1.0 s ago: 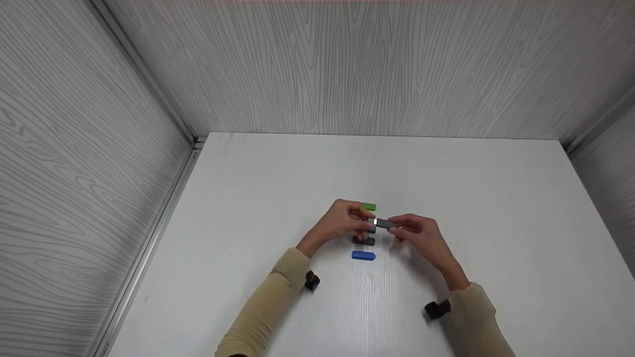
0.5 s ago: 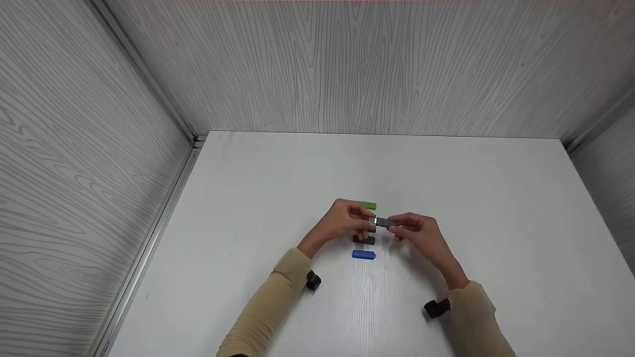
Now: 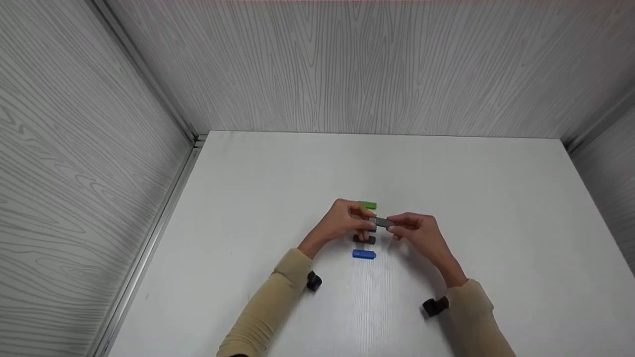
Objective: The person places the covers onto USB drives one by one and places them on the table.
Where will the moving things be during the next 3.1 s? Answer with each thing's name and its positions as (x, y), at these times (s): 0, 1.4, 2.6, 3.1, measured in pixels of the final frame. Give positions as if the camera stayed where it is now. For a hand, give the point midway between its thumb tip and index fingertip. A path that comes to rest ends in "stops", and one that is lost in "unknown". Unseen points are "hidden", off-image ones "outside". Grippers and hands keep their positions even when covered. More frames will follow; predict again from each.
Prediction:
gray USB drive: (383, 222) (374, 204) (370, 195) (371, 196)
small gray USB cap: (372, 220) (364, 203) (362, 194) (362, 195)
left hand: (372, 218) (363, 198) (358, 189) (357, 190)
right hand: (383, 220) (375, 201) (371, 190) (371, 191)

